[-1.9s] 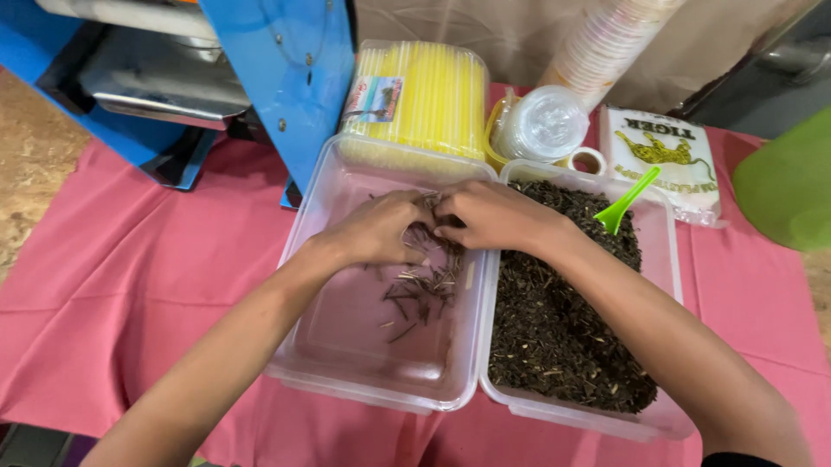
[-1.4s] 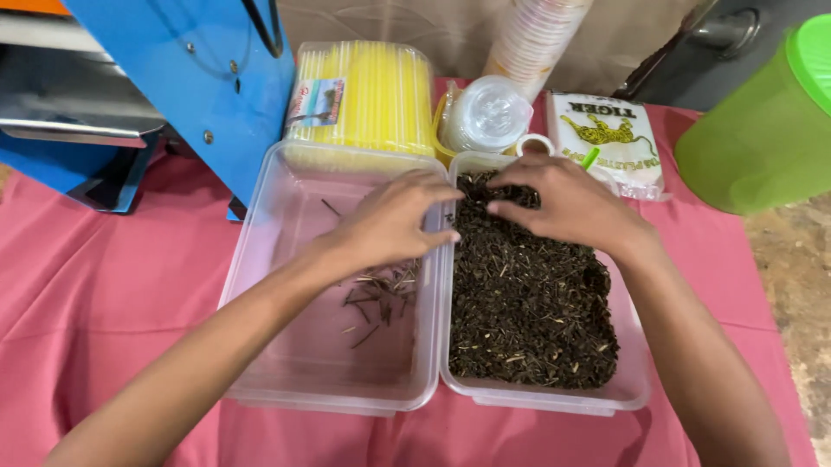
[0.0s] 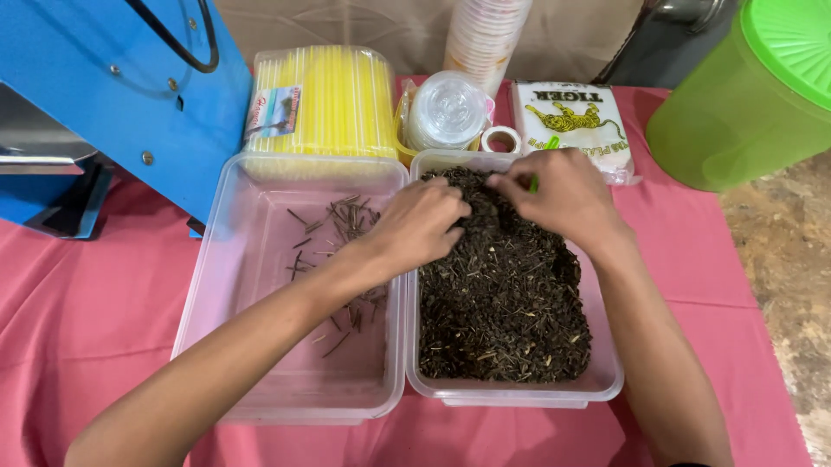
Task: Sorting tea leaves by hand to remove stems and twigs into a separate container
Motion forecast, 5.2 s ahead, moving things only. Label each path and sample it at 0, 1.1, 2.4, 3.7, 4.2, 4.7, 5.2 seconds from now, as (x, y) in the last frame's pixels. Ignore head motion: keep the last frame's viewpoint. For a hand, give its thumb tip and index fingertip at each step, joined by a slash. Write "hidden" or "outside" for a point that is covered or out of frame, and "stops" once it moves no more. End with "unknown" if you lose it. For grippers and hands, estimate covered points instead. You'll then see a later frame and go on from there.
green plastic spoon: (541, 166) (545, 170) (562, 168) (531, 172) (527, 198) (482, 264) (496, 223)
left hand: (451, 234)/(457, 224) (504, 287)/(512, 190) (498, 213)/(495, 188) (452, 211)/(478, 169) (451, 205)/(479, 191) (440, 191)/(456, 196) (443, 248)/(429, 249)
right hand: (494, 188)/(506, 198) (540, 169)/(542, 160) (563, 151)/(576, 150) (514, 180)/(503, 176) (531, 211)/(525, 194) (479, 247)/(471, 248) (493, 203)/(488, 202)

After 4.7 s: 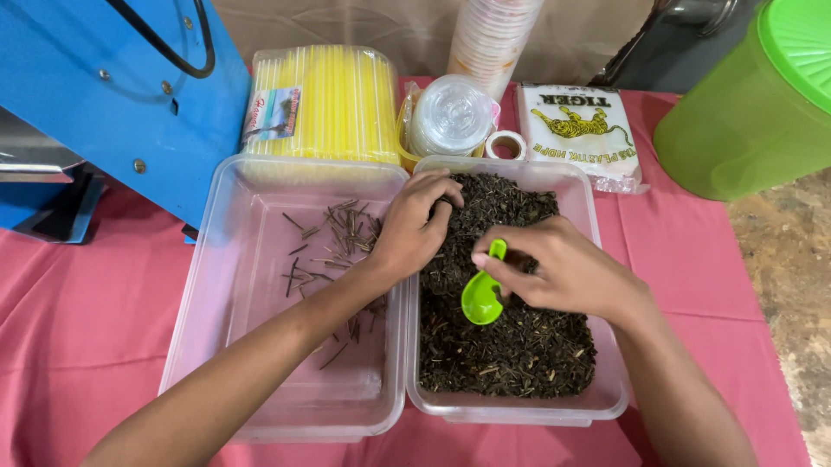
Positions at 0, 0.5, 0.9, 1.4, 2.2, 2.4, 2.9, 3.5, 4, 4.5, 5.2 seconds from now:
green plastic spoon: (487, 285) (502, 240) (526, 213) (522, 236) (479, 305) (470, 310) (464, 291) (499, 256) (440, 254) (484, 232) (509, 225)
left hand: (443, 200)/(459, 207) (445, 261)/(431, 262) (435, 264)/(436, 259) (438, 268)/(434, 260) (458, 220)/(473, 211) (466, 221)/(477, 216) (465, 189)/(473, 184) (461, 184)/(464, 182) (457, 178)/(463, 177) (459, 187)/(464, 183) (463, 193)/(466, 188)
right hand: (483, 265)/(475, 265) (498, 217)/(492, 215) (523, 196)/(522, 196) (523, 216)/(511, 207) (507, 306)/(467, 308) (490, 314)/(460, 309) (497, 301)/(475, 304) (526, 273)/(520, 279) (484, 275)/(443, 237) (521, 254)/(492, 229) (522, 240)/(506, 216)

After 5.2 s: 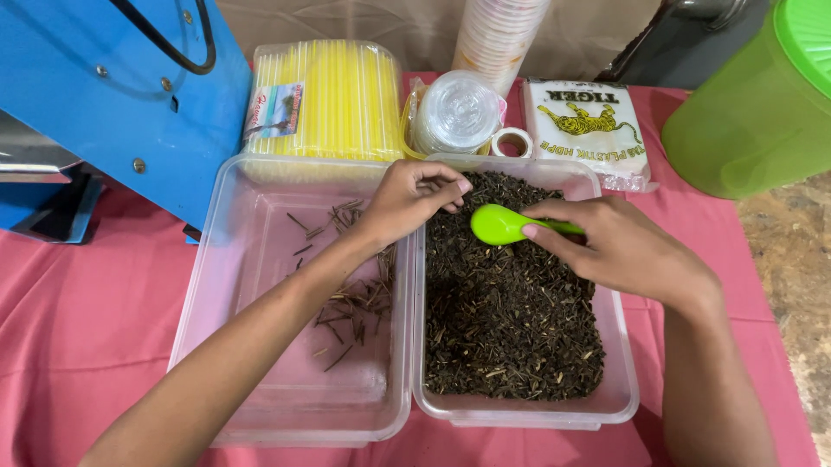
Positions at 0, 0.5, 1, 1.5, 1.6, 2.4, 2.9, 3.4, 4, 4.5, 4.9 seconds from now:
green plastic spoon: (517, 226) (580, 201) (526, 295) (536, 237) (544, 222) (593, 220) (578, 235) (581, 217) (551, 218) (562, 211) (562, 211)
left hand: (469, 192)/(473, 187) (475, 208)/(475, 199) (484, 216)/(486, 211) (465, 190)/(470, 191) (468, 194)/(470, 196) (479, 215)/(484, 212) (479, 215)/(482, 213) (478, 215)/(481, 216) (469, 211)/(480, 213) (461, 186)/(468, 189) (463, 196)/(473, 197)
right hand: (531, 241)/(514, 216) (579, 214)/(578, 190) (542, 301)/(516, 300) (549, 251)/(535, 245) (563, 234)/(544, 231) (596, 234)/(570, 213) (572, 250)/(538, 238) (588, 202)/(590, 203) (536, 221)/(539, 225) (483, 241)/(469, 229) (484, 250)/(470, 242)

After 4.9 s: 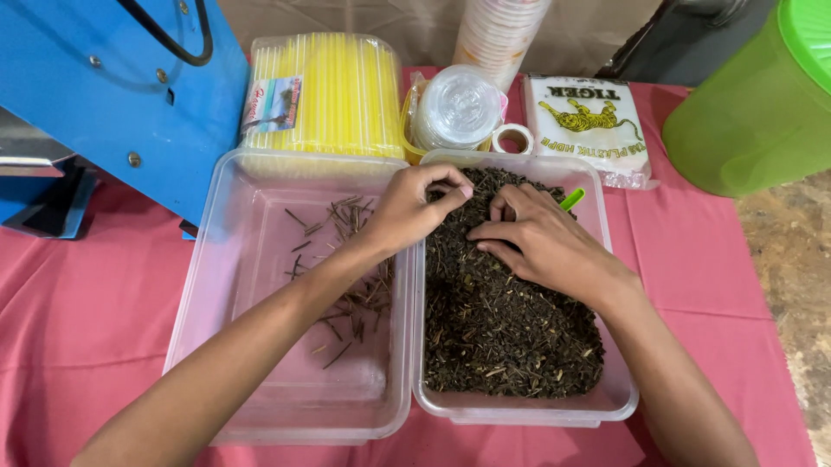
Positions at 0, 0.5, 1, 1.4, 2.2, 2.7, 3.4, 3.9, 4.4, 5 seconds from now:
left hand: (464, 193)/(475, 194) (479, 211)/(487, 205) (468, 204)/(481, 203) (471, 207)/(480, 204) (480, 220)/(486, 215) (480, 221)/(488, 213) (474, 212)/(490, 212) (473, 209)/(489, 205) stops
right hand: (486, 248)/(471, 240) (498, 219)/(494, 211) (507, 212)/(500, 200) (504, 215)/(495, 204) (496, 220)/(484, 215) (498, 213)/(487, 210) (514, 233)/(505, 222) (509, 230)/(507, 215) (530, 202)/(519, 195) (497, 249)/(492, 226)

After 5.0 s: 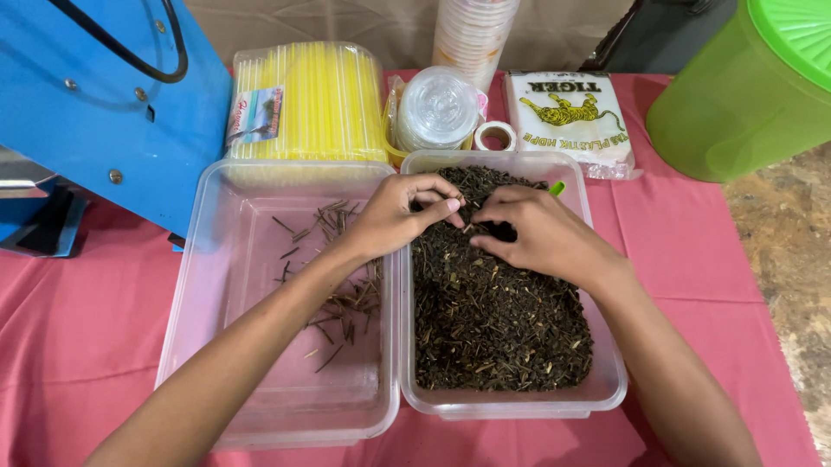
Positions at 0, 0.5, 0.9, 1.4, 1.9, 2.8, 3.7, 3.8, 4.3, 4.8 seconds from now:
right hand: (478, 245)/(473, 224) (511, 201)/(496, 191) (510, 206)/(487, 198) (473, 239)/(472, 213) (482, 228)/(479, 221) (479, 218)/(467, 211) (486, 225)/(480, 185) (471, 237)/(469, 199) (503, 217)/(501, 210) (517, 225)/(503, 213)

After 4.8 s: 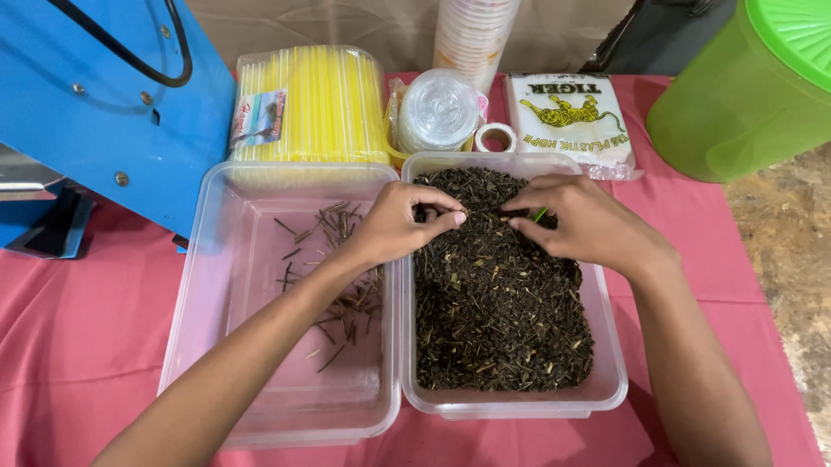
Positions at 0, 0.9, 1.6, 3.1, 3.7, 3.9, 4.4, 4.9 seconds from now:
small bunch of tea stems: (465, 214) (464, 215) (466, 214) (433, 191) (339, 243) (355, 241) hidden hidden
left hand: (457, 216)/(467, 211) (456, 217)/(466, 214) (459, 221)/(466, 216) (424, 198)/(435, 191) (337, 252)/(341, 241) (356, 247)/(354, 242) (444, 220)/(451, 221) (444, 189)/(451, 191)
right hand: (517, 226)/(503, 214) (525, 207)/(499, 185) (477, 223)/(462, 207) (445, 201)/(428, 191) (351, 248)/(350, 251) (370, 249)/(369, 248) (479, 205)/(469, 199) (490, 189)/(484, 179)

